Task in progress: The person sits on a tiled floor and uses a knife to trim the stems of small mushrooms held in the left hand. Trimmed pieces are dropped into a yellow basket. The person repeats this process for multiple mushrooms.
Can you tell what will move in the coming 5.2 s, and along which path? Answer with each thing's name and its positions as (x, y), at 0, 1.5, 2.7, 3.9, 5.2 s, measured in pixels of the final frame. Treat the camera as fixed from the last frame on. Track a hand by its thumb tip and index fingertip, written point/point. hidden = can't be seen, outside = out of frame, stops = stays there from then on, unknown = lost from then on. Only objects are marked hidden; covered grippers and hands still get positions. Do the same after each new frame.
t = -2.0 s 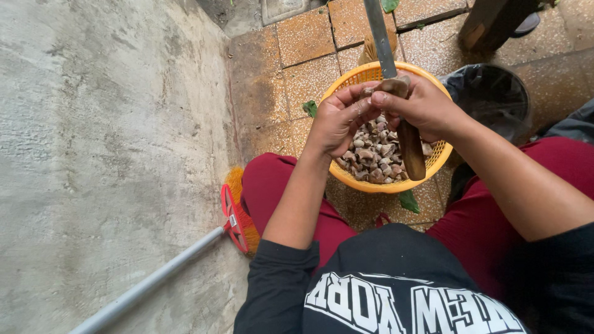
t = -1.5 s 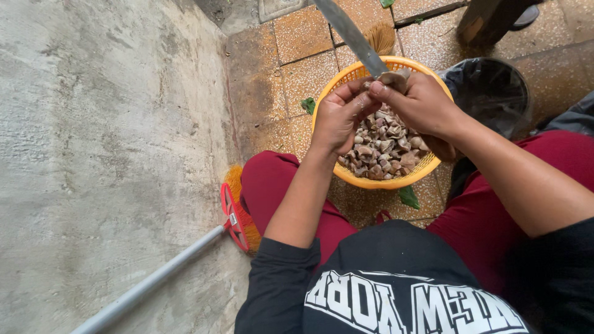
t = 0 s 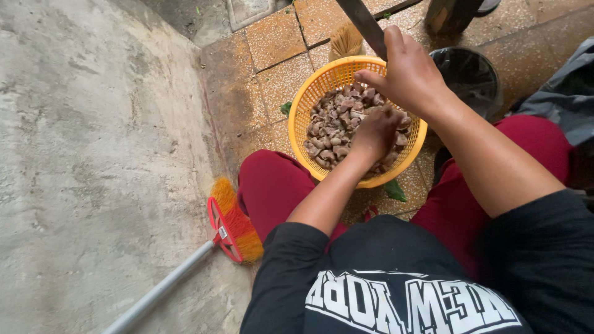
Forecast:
large knife with wooden handle: (379, 41) (365, 53) (351, 71) (359, 59) (416, 6)
broad brown mushroom with pale stem: hidden (337, 82) (340, 99) (318, 84) (164, 78)
left hand: (392, 133)/(394, 123) (334, 95)/(337, 73) (329, 95)/(334, 80) (327, 88)/(323, 68) (151, 61)/(166, 79)
right hand: (360, 78)/(387, 39) (350, 99)/(361, 60) (355, 103)/(380, 78) (350, 109)/(389, 76) (395, 55)/(435, 47)

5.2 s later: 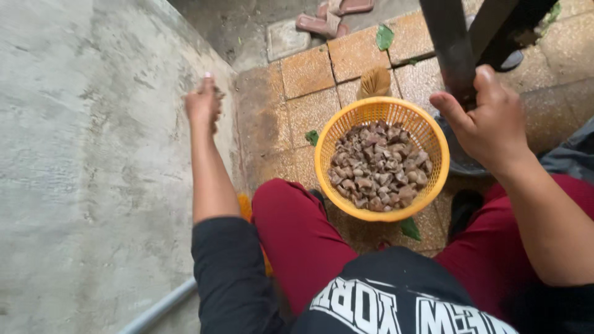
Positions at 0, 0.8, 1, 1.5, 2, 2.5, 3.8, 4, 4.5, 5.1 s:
large knife with wooden handle: (455, 58) (418, 87) (417, 91) (401, 104) (393, 111) (405, 102) (406, 90) (429, 83) (501, 77) (508, 82)
broad brown mushroom with pale stem: (215, 95) (399, 119) (403, 125) (400, 117) (352, 111) (397, 123) hidden hidden hidden hidden
left hand: (208, 80)/(216, 96) (387, 128)/(392, 103) (394, 134)/(400, 104) (390, 128)/(386, 101) (350, 112)/(345, 98) (380, 128)/(385, 112) (350, 116)/(347, 102) (368, 122)/(358, 106) (399, 123)/(399, 119) (401, 116)/(403, 118)
right hand: (433, 96)/(470, 93) (398, 140)/(411, 108) (403, 143)/(411, 113) (404, 130)/(397, 121) (393, 135)/(390, 130) (383, 137)/(388, 111) (403, 122)/(429, 104) (413, 106)/(443, 94) (475, 110)/(512, 104) (491, 120)/(524, 109)

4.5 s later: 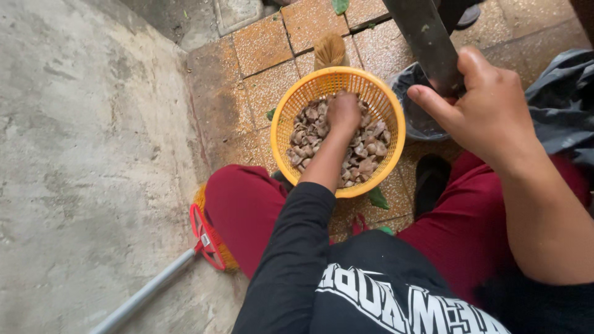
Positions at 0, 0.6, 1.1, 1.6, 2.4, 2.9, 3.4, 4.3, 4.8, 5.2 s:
large knife with wooden handle: (434, 51) (441, 58) (435, 61) (425, 61) (423, 63) (374, 77) (360, 75) (340, 86) (330, 106) (337, 94)
knobbly beige-brown mushroom: hidden hidden hidden hidden hidden (343, 99) (341, 108) (338, 101) (277, 89) (334, 112)
left hand: (354, 104)/(353, 99) (356, 95)/(359, 96) (365, 121)/(367, 107) (370, 120)/(374, 105) (365, 112)/(373, 99) (329, 114)/(323, 103) (335, 128)/(326, 120) (332, 125)/(325, 123) (268, 104)/(258, 96) (308, 118)/(313, 98)
right hand: (411, 91)/(448, 81) (427, 101)/(459, 87) (431, 108)/(466, 93) (416, 104)/(451, 85) (413, 98)/(445, 85) (360, 135)/(394, 95) (337, 129)/(360, 88) (341, 111)/(337, 113) (340, 109)/(346, 144) (322, 130)/(324, 106)

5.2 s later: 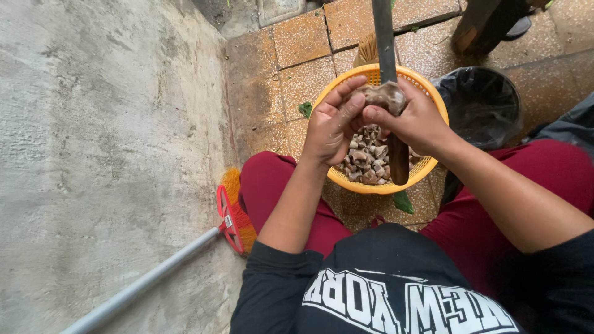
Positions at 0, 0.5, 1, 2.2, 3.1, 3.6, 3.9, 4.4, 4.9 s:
large knife with wooden handle: (389, 79) (389, 78) (381, 77) (444, 36) (450, 48) (453, 49) (452, 51) (447, 54) (436, 54)
knobbly beige-brown mushroom: (383, 96) (387, 101) (395, 99) hidden hidden hidden hidden hidden hidden
left hand: (357, 99)/(363, 81) (362, 104)/(370, 87) (364, 104)/(370, 87) (410, 131)/(419, 114) (408, 149)/(413, 144) (378, 124)/(380, 109) (364, 117)/(361, 93) (399, 133)/(398, 127) (387, 113)/(389, 111)
right hand: (369, 113)/(372, 90) (372, 114)/(373, 91) (375, 106)/(378, 112) (425, 56)/(452, 51) (430, 74)/(456, 67) (434, 73)/(454, 65) (433, 76)/(454, 66) (432, 80)/(454, 70) (423, 83)/(447, 74)

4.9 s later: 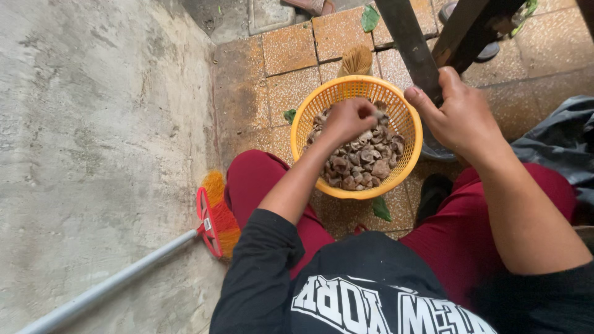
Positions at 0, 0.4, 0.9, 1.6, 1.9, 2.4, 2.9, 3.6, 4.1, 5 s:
large knife with wooden handle: (420, 67) (421, 63) (424, 65) (402, 77) (389, 77) (374, 85) (372, 85) (365, 99) (364, 102) (370, 103)
small brown and white mushroom: hidden hidden hidden (363, 92) (371, 105) (367, 108) (367, 102) (355, 100) (353, 103) (331, 88)
left hand: (374, 123)/(375, 120) (389, 140)/(390, 139) (385, 136)/(386, 134) (358, 95)/(363, 81) (365, 107)/(372, 97) (355, 109)/(369, 96) (354, 108)/(363, 96) (350, 104)/(356, 89) (347, 102)/(353, 87) (330, 96)/(329, 69)
right hand: (408, 93)/(430, 86) (408, 91)/(431, 84) (413, 93)/(433, 86) (385, 118)/(414, 97) (366, 129)/(397, 87) (363, 122)/(379, 98) (368, 111)/(376, 98) (372, 99)/(369, 124) (370, 96)/(375, 125) (357, 113)/(360, 119)

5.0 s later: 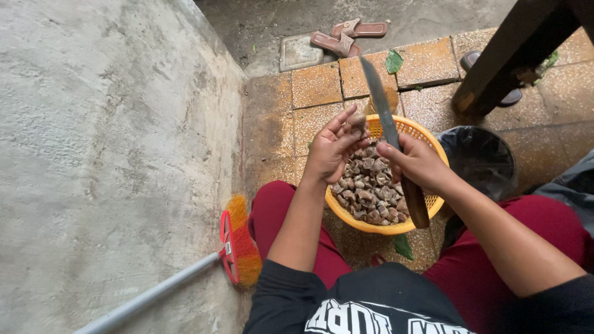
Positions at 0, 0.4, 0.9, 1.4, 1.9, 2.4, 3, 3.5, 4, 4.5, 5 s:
large knife with wooden handle: (393, 139) (397, 126) (392, 127) (390, 130) (387, 128) (387, 129) (382, 133) (402, 129) (403, 122) (410, 127) (440, 132)
small brown and white mushroom: (356, 124) (386, 145) (390, 147) (391, 142) (390, 140) (390, 139) (390, 144) (401, 145) (392, 146) (386, 142) hidden
left hand: (356, 132)/(355, 107) (378, 148)/(383, 134) (379, 148)/(383, 138) (376, 145)/(379, 136) (377, 145)/(379, 136) (377, 144)/(378, 135) (364, 134)/(363, 125) (400, 156)/(394, 143) (391, 149)/(392, 139) (380, 141)/(387, 134) (354, 130)/(376, 125)
right hand: (380, 148)/(382, 153) (377, 156)/(384, 140) (375, 150)/(382, 144) (376, 144)/(386, 138) (374, 140)/(383, 139) (374, 141)/(391, 144) (374, 149)/(393, 144) (400, 153)/(418, 137) (398, 146)/(421, 135) (401, 149)/(424, 138) (425, 157)/(457, 146)

